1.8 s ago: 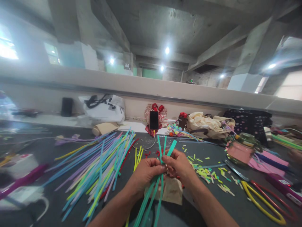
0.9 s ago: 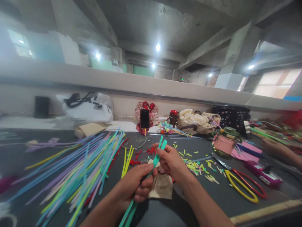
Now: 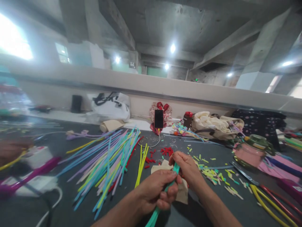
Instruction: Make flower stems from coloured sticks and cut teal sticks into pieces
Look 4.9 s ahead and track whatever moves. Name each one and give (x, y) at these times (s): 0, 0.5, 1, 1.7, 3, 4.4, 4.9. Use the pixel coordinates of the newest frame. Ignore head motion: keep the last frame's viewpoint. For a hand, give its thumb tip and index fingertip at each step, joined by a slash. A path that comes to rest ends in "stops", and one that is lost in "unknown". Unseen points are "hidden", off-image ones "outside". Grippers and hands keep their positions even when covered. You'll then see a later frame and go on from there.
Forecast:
bundle of teal sticks: (165, 192) (161, 190) (162, 190) (159, 193) (159, 185) (174, 168) (199, 152)
left hand: (177, 175)/(182, 182) (175, 171)/(177, 179) (174, 168)/(178, 176) (176, 168)/(175, 178) (174, 164)/(175, 177) (173, 170)/(181, 177) (172, 169)/(176, 180)
right hand: (174, 154)/(171, 164) (177, 149)/(170, 155) (178, 153)/(167, 154) (171, 159)/(166, 161) (175, 150)/(175, 155) (202, 137)/(201, 139) (230, 136)/(230, 143)

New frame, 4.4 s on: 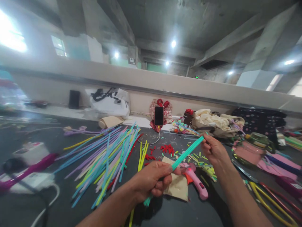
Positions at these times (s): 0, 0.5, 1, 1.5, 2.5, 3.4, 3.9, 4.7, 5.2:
bundle of teal sticks: (176, 165) (201, 150) (161, 183) (134, 172) (127, 169) (138, 173) (138, 174) (138, 174) (141, 175)
pile of small red pieces: (163, 151) (163, 151) (163, 151) (153, 156) (166, 148) hidden hidden (166, 147) (163, 144)
left hand: (174, 167)/(182, 175) (174, 167)/(178, 178) (169, 156)/(174, 166) (141, 139)/(141, 138) (130, 135)/(132, 135) (144, 141)/(147, 141) (145, 141)/(148, 142) (146, 142)/(149, 143) (150, 144)/(153, 146)
right hand: (204, 134)/(202, 137) (232, 134)/(233, 141) (177, 146)/(176, 154) (158, 155)/(155, 154) (144, 156)/(142, 155) (164, 152)/(161, 152) (162, 160)/(158, 159) (172, 153)/(170, 152) (168, 148)/(165, 148)

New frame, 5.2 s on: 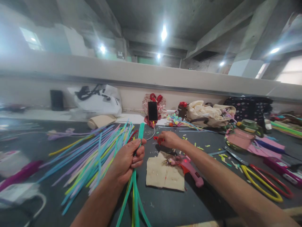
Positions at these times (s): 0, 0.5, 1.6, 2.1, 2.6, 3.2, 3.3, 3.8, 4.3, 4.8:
bundle of teal sticks: (134, 173) (138, 174) (135, 175) (138, 172) (140, 174) (141, 176) (140, 176) (139, 177) (146, 181) (143, 184)
pile of small red pieces: (157, 139) hidden hidden hidden hidden (176, 138) (177, 138) (184, 138) stops
left hand: (143, 141)/(146, 143) (148, 145)/(151, 147) (147, 144)/(150, 147) (149, 146)/(152, 149) (152, 146)/(154, 151) (154, 148)/(156, 153) (155, 148)/(157, 154) (158, 149)/(159, 158) (158, 152)/(163, 154) (159, 154)/(161, 160)
right hand: (163, 142)/(160, 143) (166, 141)/(162, 141) (172, 142)/(168, 142) (160, 140)/(158, 137) (173, 145)/(171, 145) (178, 143)/(176, 145) (172, 140)/(168, 140) (156, 137)/(154, 139) (156, 138)/(155, 141) (159, 134)/(155, 137)

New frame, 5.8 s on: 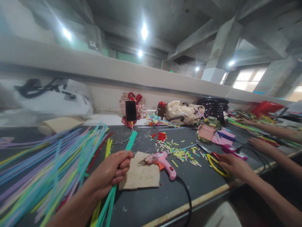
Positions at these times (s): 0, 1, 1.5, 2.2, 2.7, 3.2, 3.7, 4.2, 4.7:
bundle of teal sticks: (116, 180) (118, 175) (112, 182) (118, 179) (113, 185) (91, 200) (96, 197) (103, 194) (119, 184)
scissors with yellow and red handles: (213, 159) (223, 157) (207, 151) (170, 158) (161, 157) (179, 184) (178, 198) (178, 188) (183, 185)
beige paper mat: (141, 173) (141, 173) (141, 173) (141, 173) (141, 173) (141, 173) (141, 173) (145, 172) (152, 168)
left hand: (131, 151)/(131, 158) (132, 150)/(132, 158) (130, 151)/(129, 157) (139, 149)/(138, 155) (134, 154)/(135, 160) (122, 163)/(122, 173) (124, 162)/(124, 172) (130, 159)/(129, 169) (141, 155)/(141, 162)
right hand: (218, 160)/(216, 158) (223, 162)/(218, 156) (201, 151)/(193, 142) (162, 157)/(161, 164) (155, 154)/(152, 161) (178, 195)/(165, 186) (186, 209)/(175, 192) (188, 194)/(175, 182) (193, 189)/(180, 176)

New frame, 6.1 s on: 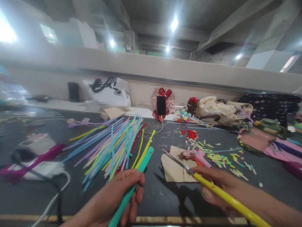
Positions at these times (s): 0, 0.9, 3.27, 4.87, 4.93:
bundle of teal sticks: (131, 191) (131, 194) (130, 179) (142, 194) (141, 194)
scissors with yellow and red handles: (205, 183) (192, 160) (215, 175) (188, 179) (187, 178)
left hand: (145, 175)/(145, 187) (144, 177)/(145, 191) (147, 151)/(149, 160) (154, 178)/(155, 191) (154, 179)/(154, 191)
right hand: (198, 192)/(187, 174) (186, 158)/(189, 164) (213, 182)/(201, 161) (183, 185)/(180, 183) (182, 184)/(179, 182)

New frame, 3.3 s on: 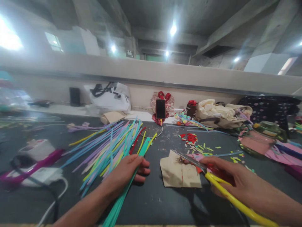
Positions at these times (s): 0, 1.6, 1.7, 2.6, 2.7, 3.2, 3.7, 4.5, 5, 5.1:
bundle of teal sticks: (128, 184) (140, 201) (140, 201) (139, 202) (139, 202) (138, 204) (135, 198) (134, 195) stops
scissors with yellow and red handles: (215, 180) (187, 184) (185, 183) (177, 184) (177, 184) (176, 176) (178, 171) (184, 175) (179, 179) (179, 178)
left hand: (146, 156)/(148, 164) (153, 183)/(153, 197) (153, 184)/(152, 197) (153, 185)/(152, 200) (152, 186)/(152, 203) (148, 188)/(153, 193) (151, 178)/(152, 182) (150, 172)/(150, 179) (153, 174)/(154, 182) (152, 175)/(154, 181)
right hand: (212, 187)/(200, 165) (181, 190)/(179, 189) (180, 189)/(178, 188) (168, 189)/(170, 189) (167, 189)/(171, 190) (167, 177)/(176, 189) (174, 181)/(169, 178) (174, 174)/(183, 194) (170, 181)/(176, 202) (170, 180)/(176, 201)

